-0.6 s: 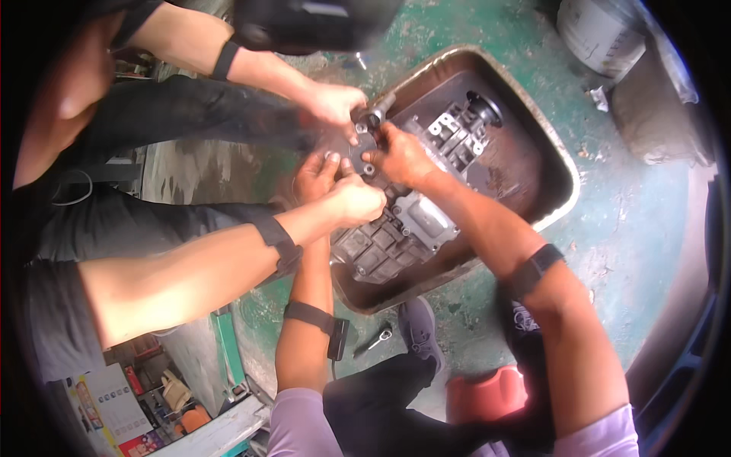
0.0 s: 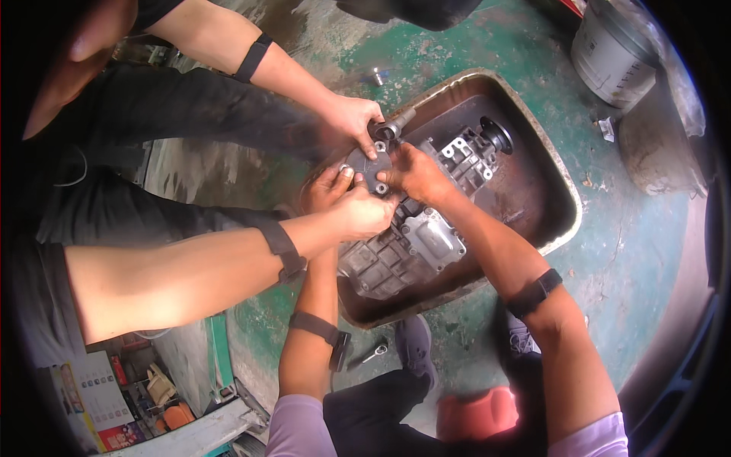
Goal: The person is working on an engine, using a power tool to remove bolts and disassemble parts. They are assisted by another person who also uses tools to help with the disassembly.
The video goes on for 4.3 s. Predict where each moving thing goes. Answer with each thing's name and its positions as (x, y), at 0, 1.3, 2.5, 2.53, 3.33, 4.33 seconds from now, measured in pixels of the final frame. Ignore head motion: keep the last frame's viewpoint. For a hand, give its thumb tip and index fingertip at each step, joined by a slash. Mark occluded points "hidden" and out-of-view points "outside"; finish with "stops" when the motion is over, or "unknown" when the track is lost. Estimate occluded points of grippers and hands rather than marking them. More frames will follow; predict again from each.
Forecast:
right hand: (377, 177)/(390, 152) (377, 176)/(390, 161) (379, 178)/(389, 162) (380, 178)/(389, 162) (384, 176)/(394, 159) (433, 130)/(405, 152)

